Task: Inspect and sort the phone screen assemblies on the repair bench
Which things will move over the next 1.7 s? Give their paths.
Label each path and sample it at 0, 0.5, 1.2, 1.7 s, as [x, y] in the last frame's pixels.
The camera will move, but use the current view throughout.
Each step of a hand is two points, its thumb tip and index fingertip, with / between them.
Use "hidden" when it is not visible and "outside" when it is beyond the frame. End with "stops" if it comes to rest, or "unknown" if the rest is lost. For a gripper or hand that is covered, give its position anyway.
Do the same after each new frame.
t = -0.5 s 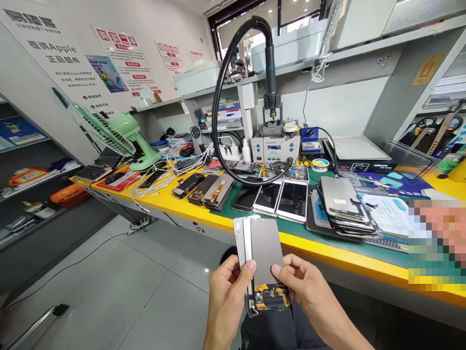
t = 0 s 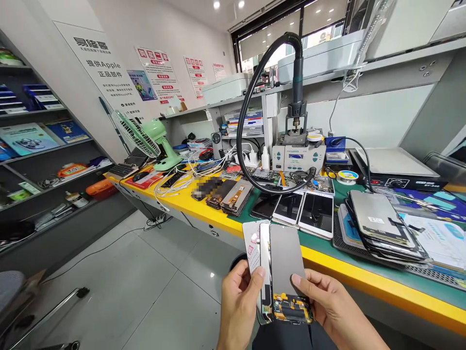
left hand: [266, 265]/[265, 279] [254, 260]/[257, 273] [252, 261]/[259, 263] [265, 266]/[273, 278]
right hand: [291, 271]/[282, 278] [297, 264]/[283, 252] [287, 269]/[273, 255] [281, 272]/[267, 264]

